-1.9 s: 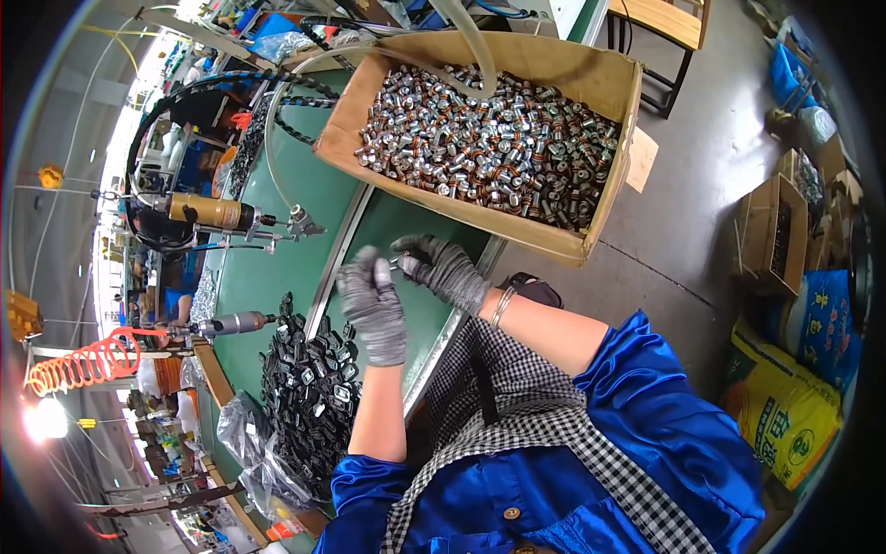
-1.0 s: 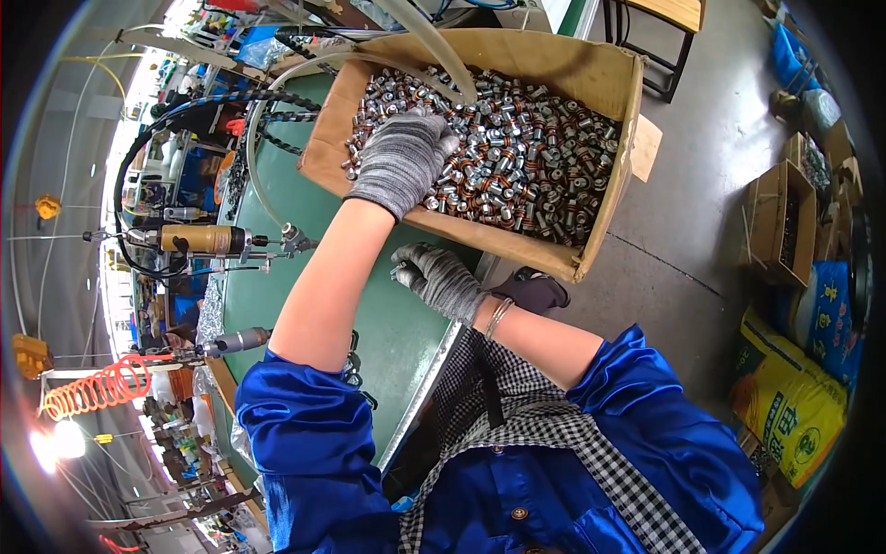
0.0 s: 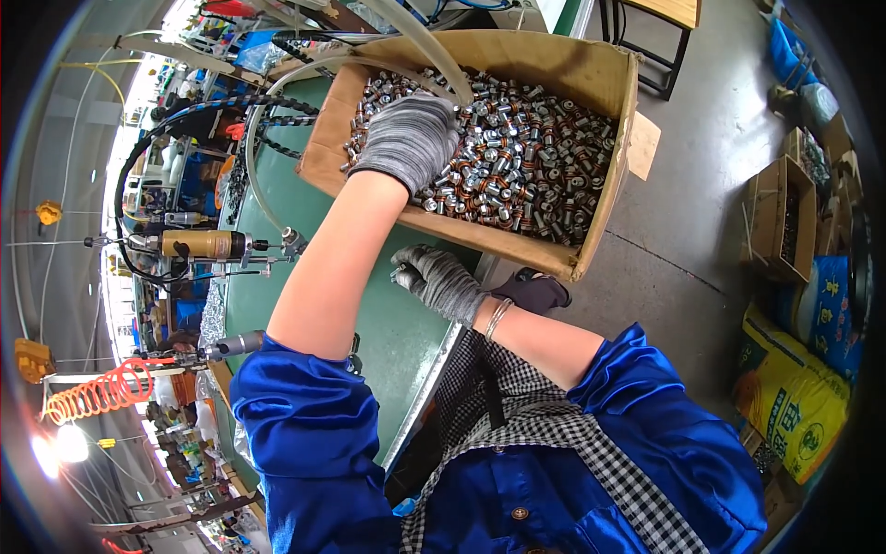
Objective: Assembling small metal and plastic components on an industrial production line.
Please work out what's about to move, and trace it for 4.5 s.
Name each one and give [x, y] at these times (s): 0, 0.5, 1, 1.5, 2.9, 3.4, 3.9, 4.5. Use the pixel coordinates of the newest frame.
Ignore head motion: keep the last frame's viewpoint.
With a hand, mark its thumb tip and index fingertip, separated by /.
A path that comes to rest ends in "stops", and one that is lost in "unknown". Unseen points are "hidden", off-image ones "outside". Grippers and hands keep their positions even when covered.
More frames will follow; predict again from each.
handful of small silver metal parts: hidden hidden hidden hidden hidden [422, 302] [422, 290] [433, 287]
left hand: [451, 135]/[444, 125] [450, 135]/[434, 127] [473, 148]/[453, 143] [470, 148]/[450, 143] [402, 292]/[409, 292] [414, 294]/[411, 278] [423, 282]/[419, 277] [422, 273]/[416, 272]

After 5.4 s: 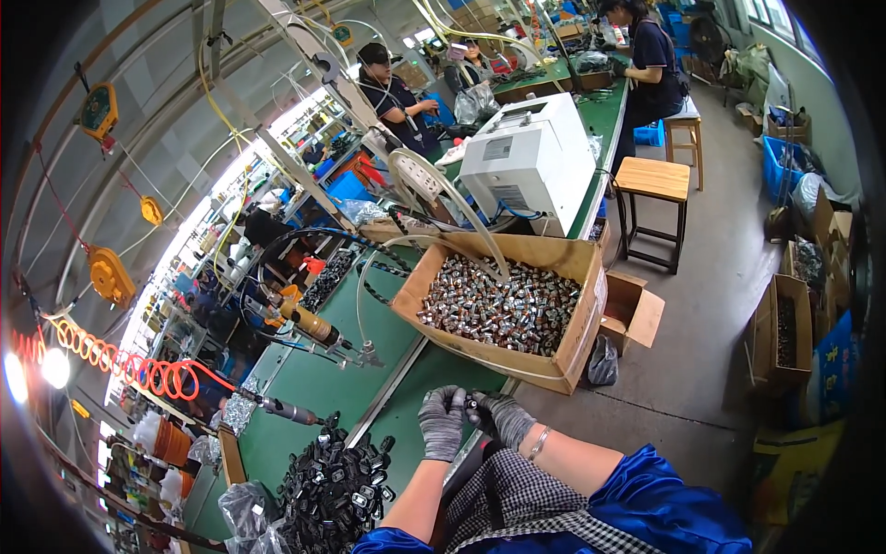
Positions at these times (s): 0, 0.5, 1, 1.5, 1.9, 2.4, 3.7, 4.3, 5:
handful of small silver metal parts: [471, 403] [473, 402] [473, 404] [472, 404] hidden hidden [457, 390] [460, 397] [442, 395]
left hand: [461, 392]/[456, 393] [463, 396]/[456, 396] [470, 395]/[464, 395] [465, 395]/[462, 393] [466, 394]/[461, 390] [464, 393]/[458, 390] [469, 399]/[451, 382] [457, 395]/[452, 389] [505, 319]/[504, 307]
right hand: [474, 394]/[467, 396] [479, 391]/[473, 391] [477, 390]/[473, 393] [476, 391]/[472, 391] [475, 391]/[471, 390] [473, 392]/[468, 391] [464, 380]/[453, 381] [465, 385]/[458, 382] [444, 395]/[443, 390]

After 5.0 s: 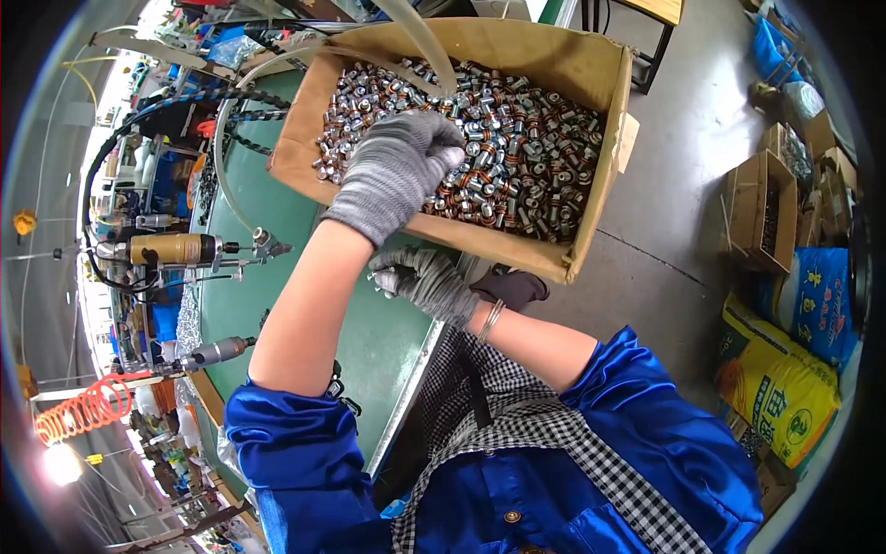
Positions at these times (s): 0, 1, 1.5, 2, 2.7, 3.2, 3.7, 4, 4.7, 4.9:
left hand: [454, 158]/[450, 138] [461, 164]/[458, 150] [444, 166]/[437, 147] [432, 142]/[434, 129] [455, 150]/[453, 132] [508, 169]/[510, 152] [510, 182]/[511, 162] [443, 142]/[436, 121] [458, 139]/[447, 116] [456, 140]/[449, 119]

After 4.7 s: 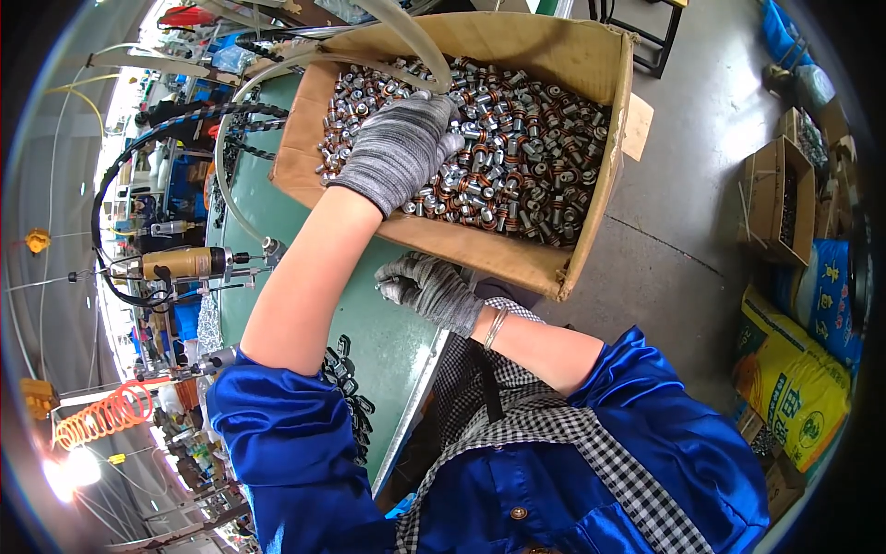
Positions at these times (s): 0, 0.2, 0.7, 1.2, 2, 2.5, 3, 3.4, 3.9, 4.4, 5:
left hand: [456, 139]/[445, 116] [455, 141]/[447, 119] [454, 147]/[444, 135] [459, 145]/[452, 130] [468, 151]/[440, 150] [447, 141]/[449, 140] [443, 149]/[446, 139] [446, 138]/[447, 129] [457, 152]/[447, 136] [308, 198]/[301, 188] [346, 172]/[340, 165]
right hand: [385, 294]/[380, 279] [386, 294]/[380, 279] [386, 295]/[381, 281] [387, 293]/[385, 277] [391, 289]/[389, 272] [389, 291]/[385, 276] [386, 289]/[384, 273] [386, 289]/[384, 277] [387, 291]/[384, 277] [389, 288]/[388, 278] [407, 295]/[409, 281]

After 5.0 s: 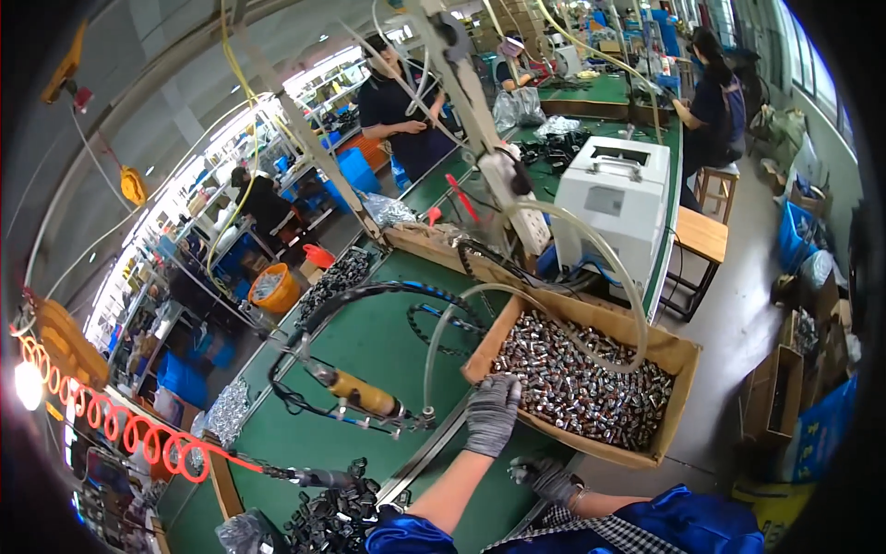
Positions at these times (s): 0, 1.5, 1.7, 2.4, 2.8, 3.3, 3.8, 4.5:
handful of small silver metal parts: hidden [564, 440] [568, 444] [630, 444] [616, 431] [615, 442] [614, 430] hidden
right hand: [512, 477]/[511, 468] [565, 440]/[557, 433] [570, 441]/[561, 433] [627, 443]/[626, 430] [618, 437]/[618, 422] [617, 444]/[617, 434] [617, 431]/[614, 423] [622, 431]/[620, 422]

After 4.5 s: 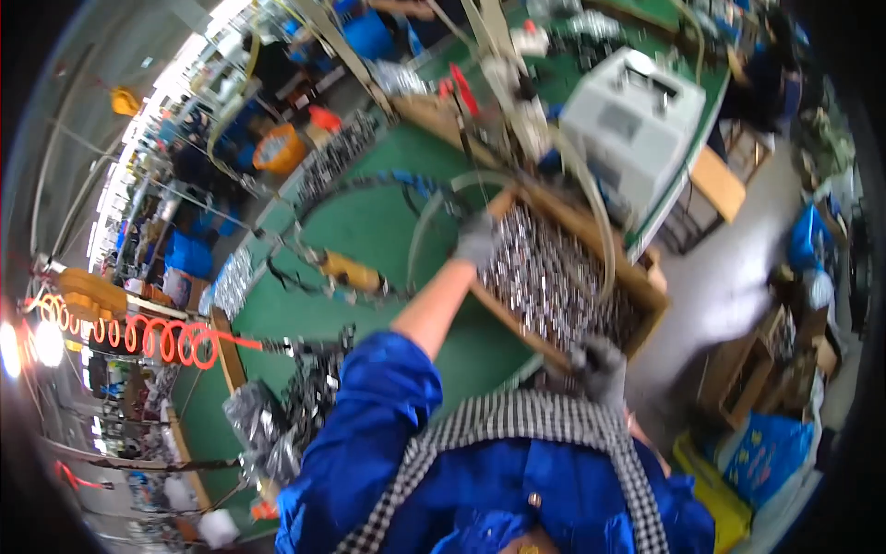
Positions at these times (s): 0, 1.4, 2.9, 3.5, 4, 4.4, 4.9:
handful of small silver metal parts: hidden [572, 354] [570, 352] [572, 352] [571, 351] [573, 352] [651, 356]
left hand: [498, 227]/[497, 223] [522, 233]/[523, 225] [532, 231]/[525, 224] [523, 231]/[521, 226] [525, 229]/[521, 223] [536, 262]/[529, 258] [608, 315]/[608, 295]
right hand: [579, 354]/[579, 345] [575, 359]/[577, 344] [573, 360]/[575, 346] [571, 360]/[576, 345] [571, 359]/[576, 345] [573, 361]/[577, 346] [664, 355]/[657, 344]

